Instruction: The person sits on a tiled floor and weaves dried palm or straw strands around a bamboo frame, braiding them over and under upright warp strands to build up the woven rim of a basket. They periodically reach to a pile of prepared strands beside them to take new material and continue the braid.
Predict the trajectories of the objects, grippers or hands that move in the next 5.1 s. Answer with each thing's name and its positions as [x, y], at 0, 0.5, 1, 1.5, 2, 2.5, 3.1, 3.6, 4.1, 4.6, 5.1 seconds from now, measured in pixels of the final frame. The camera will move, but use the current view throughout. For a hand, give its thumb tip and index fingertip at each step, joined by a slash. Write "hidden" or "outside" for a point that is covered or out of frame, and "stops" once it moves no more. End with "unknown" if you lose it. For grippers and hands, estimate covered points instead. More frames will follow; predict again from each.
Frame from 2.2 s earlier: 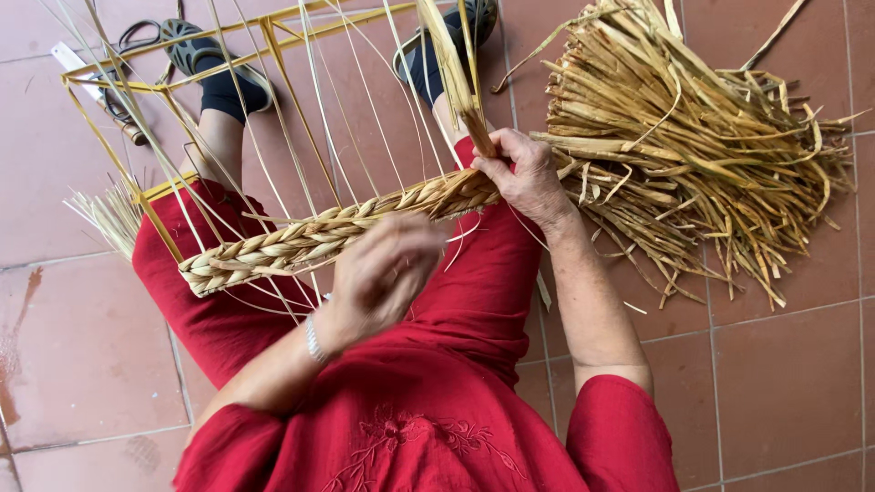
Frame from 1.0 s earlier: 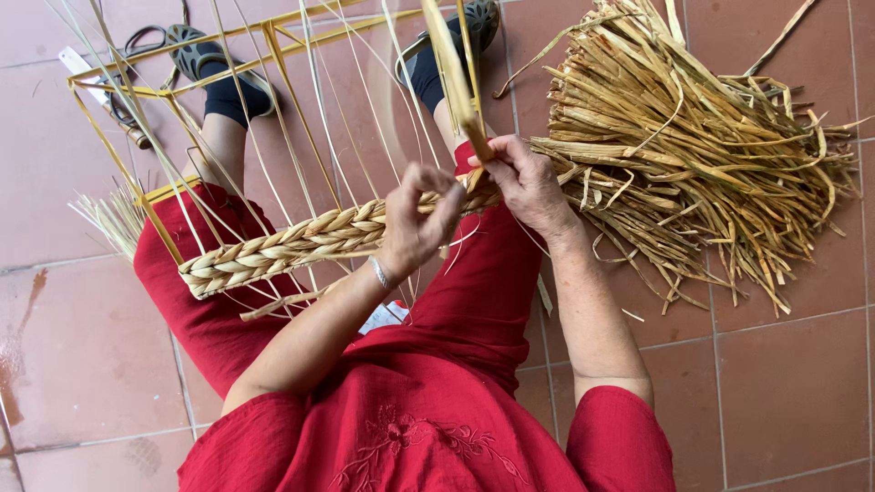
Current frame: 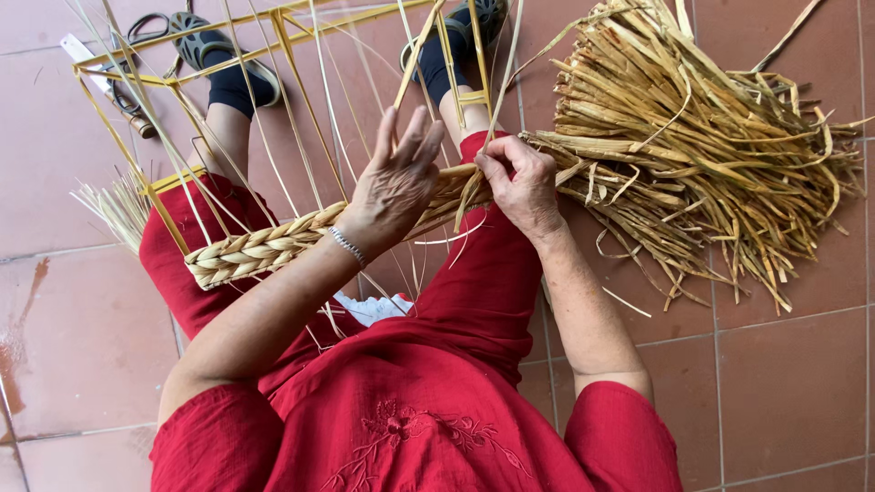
yellow basket frame with braided straw rim: [321, 164] [322, 167] [319, 164] [321, 161] [323, 156] [320, 159] [321, 160] [323, 162] [337, 159] [340, 161] [343, 165]
long dried straw weaving strand: [413, 61] [396, 203] [294, 209] [261, 216] [288, 216] [272, 237] [281, 261] [308, 271] [325, 256] stops
left hand: [423, 179]/[415, 163] [377, 237]/[383, 221] [413, 259]/[391, 218] [371, 181]/[363, 179] [437, 181]/[441, 162] [410, 166]/[434, 177] [429, 189]/[426, 146] [438, 213]/[433, 200] [384, 218]/[374, 213] [390, 220]/[382, 210] [389, 225]/[383, 214]
right hand: [480, 154]/[489, 155] [486, 150]/[490, 153] [487, 144]/[488, 126] [485, 180]/[469, 153] [480, 161]/[475, 148] [468, 160]/[465, 144] [458, 175]/[460, 164] [464, 152]/[471, 152] [468, 138]/[484, 107] outside outside

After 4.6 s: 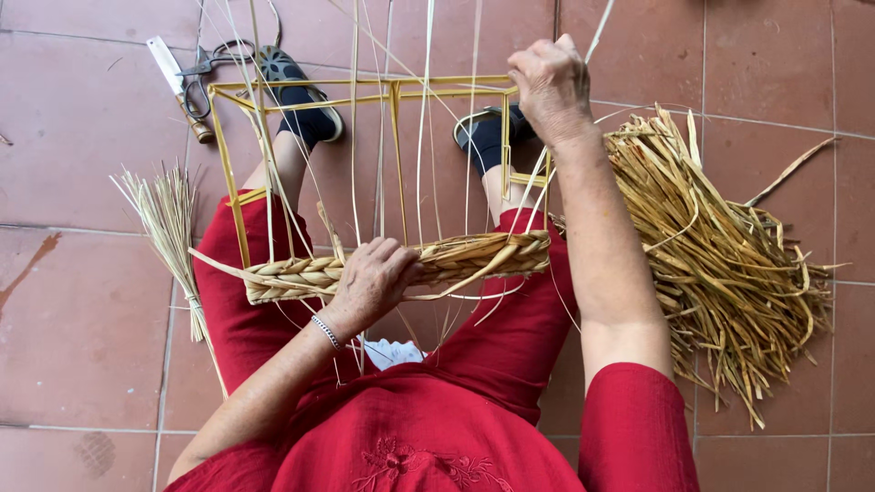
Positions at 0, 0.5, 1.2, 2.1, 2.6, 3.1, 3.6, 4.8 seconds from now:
long dried straw weaving strand: [349, 292] [344, 294] [348, 294] [338, 296] [342, 297] [332, 294] [320, 224] [334, 237]
left hand: [416, 267]/[411, 256] [413, 272]/[411, 260] [414, 269]/[412, 260] [402, 270]/[399, 259] [385, 270]/[359, 272] [345, 276]/[338, 232] [380, 237]/[400, 219] [395, 248]/[365, 186]
right hand: [505, 58]/[502, 53] [519, 77]/[514, 72] [548, 108]/[559, 98] [647, 155]/[659, 153] [494, 222]/[504, 218] [494, 220]/[485, 209] [488, 248]/[486, 235] [478, 240]/[476, 236]

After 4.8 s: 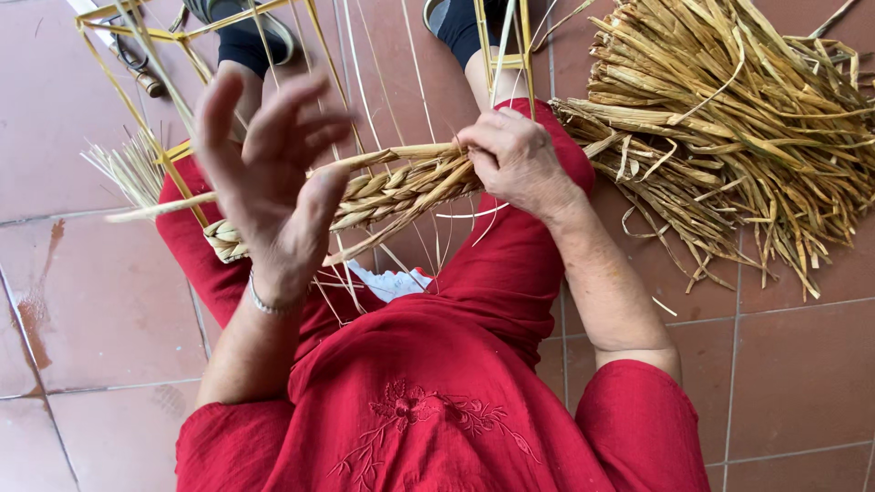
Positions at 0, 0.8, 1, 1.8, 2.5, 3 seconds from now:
long dried straw weaving strand: [308, 175] [318, 204] [317, 198] [314, 203] [363, 259] [359, 252]
left hand: [350, 176]/[292, 107] [385, 202]/[375, 173] [420, 209]/[407, 178] [442, 129]/[428, 97] [408, 191]/[390, 132] [364, 184]/[347, 191]
right hand: [469, 147]/[465, 143] [474, 121]/[488, 96] [471, 126]/[453, 115] [468, 145]/[465, 135] [449, 151]/[447, 150] [430, 140]/[437, 130]

